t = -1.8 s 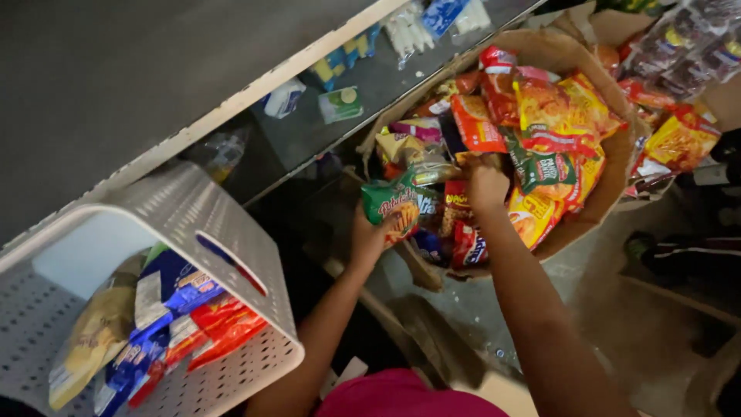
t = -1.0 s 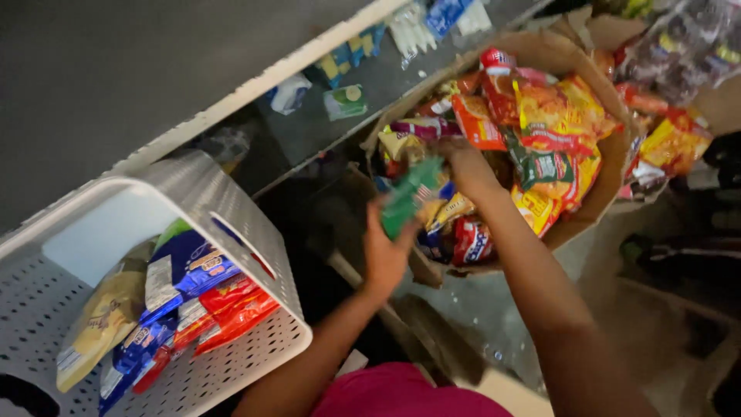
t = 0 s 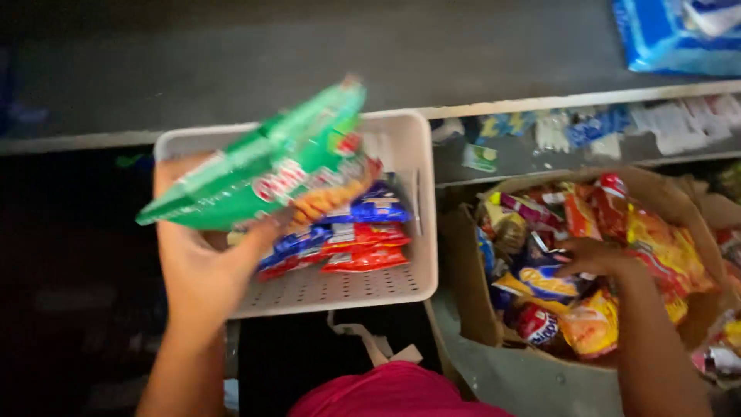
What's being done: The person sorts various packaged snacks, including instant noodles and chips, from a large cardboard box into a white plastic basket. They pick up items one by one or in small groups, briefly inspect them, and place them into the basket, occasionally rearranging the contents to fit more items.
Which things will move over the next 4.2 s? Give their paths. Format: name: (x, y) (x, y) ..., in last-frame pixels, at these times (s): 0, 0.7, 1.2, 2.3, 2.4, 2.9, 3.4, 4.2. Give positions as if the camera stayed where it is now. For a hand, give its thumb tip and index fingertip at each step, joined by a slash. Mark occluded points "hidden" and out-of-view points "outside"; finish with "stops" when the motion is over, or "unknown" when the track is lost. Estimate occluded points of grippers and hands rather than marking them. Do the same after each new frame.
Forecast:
green Oishi snack bag: (272, 168) (280, 193) (322, 190) (272, 189) stops
navy and yellow Pillows snack bag: (540, 272) (529, 132) (312, 162) (356, 166) stops
red Chippy snack bag: (537, 324) (537, 324) (537, 324) (537, 324) (537, 324) (537, 324) (546, 325) (541, 230)
blue and green crackers bag: (523, 311) (523, 311) (523, 311) (523, 311) (523, 311) (523, 311) (523, 311) (515, 291)
left hand: (292, 222)/(246, 175) (249, 219)/(242, 191) (310, 202)/(299, 178) (348, 256)/(353, 222) (426, 309)/(441, 288) (540, 301)/(559, 288) (537, 311)/(543, 292) (541, 244)/(531, 228)
right hand: (560, 280)/(555, 252) (584, 174)/(593, 156) (365, 177)/(351, 142) (403, 231)/(381, 194) (464, 240)/(455, 206) (598, 340)/(606, 328) (567, 323)/(568, 310) (521, 309)/(528, 298)

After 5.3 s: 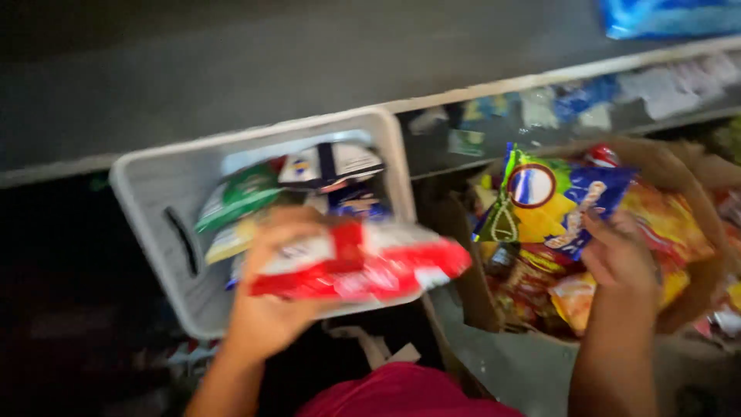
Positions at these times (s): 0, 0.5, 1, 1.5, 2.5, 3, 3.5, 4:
navy and yellow Pillows snack bag: (331, 166) (331, 166) (331, 166) (323, 130) (311, 156) (308, 164) (356, 167) (356, 167)
red Chippy snack bag: (359, 264) (245, 151) (255, 145) (235, 149) stops
blue and green crackers bag: (553, 205) (444, 173) (408, 183) (431, 124) (326, 127) (320, 133) (359, 131) (359, 131)
left hand: (348, 301)/(325, 237) (205, 191)/(182, 159) (220, 172)/(214, 146) (276, 171)/(278, 136) (334, 182)/(333, 167) (331, 196)/(342, 165) (572, 296)/(605, 270) (511, 238)/(521, 226)
right hand: (588, 213)/(582, 194) (483, 168)/(477, 150) (432, 189)/(431, 177) (442, 157)/(447, 142) (345, 148)/(333, 136) (357, 167)/(335, 133) (665, 213)/(665, 199) (510, 245)/(516, 234)

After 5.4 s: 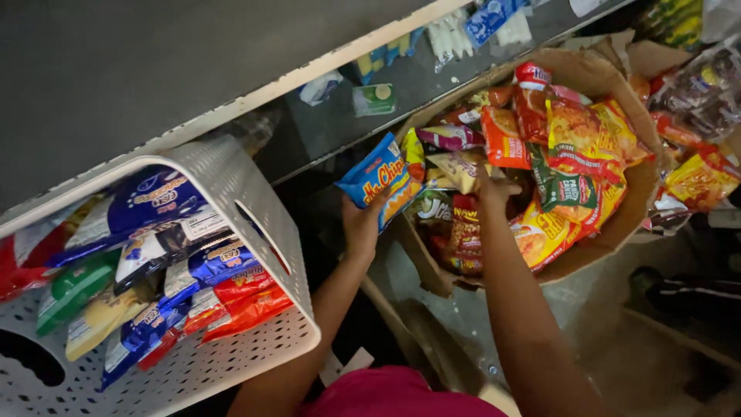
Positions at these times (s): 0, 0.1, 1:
light blue Mr. Chips bag: (380, 181) (377, 181) outside
tan snack packet: (462, 169) (460, 170) (408, 351)
left hand: (385, 191)/(367, 178) (384, 191)/(367, 179) outside
right hand: (477, 162)/(503, 171) (476, 162)/(505, 169) (473, 351)/(441, 333)

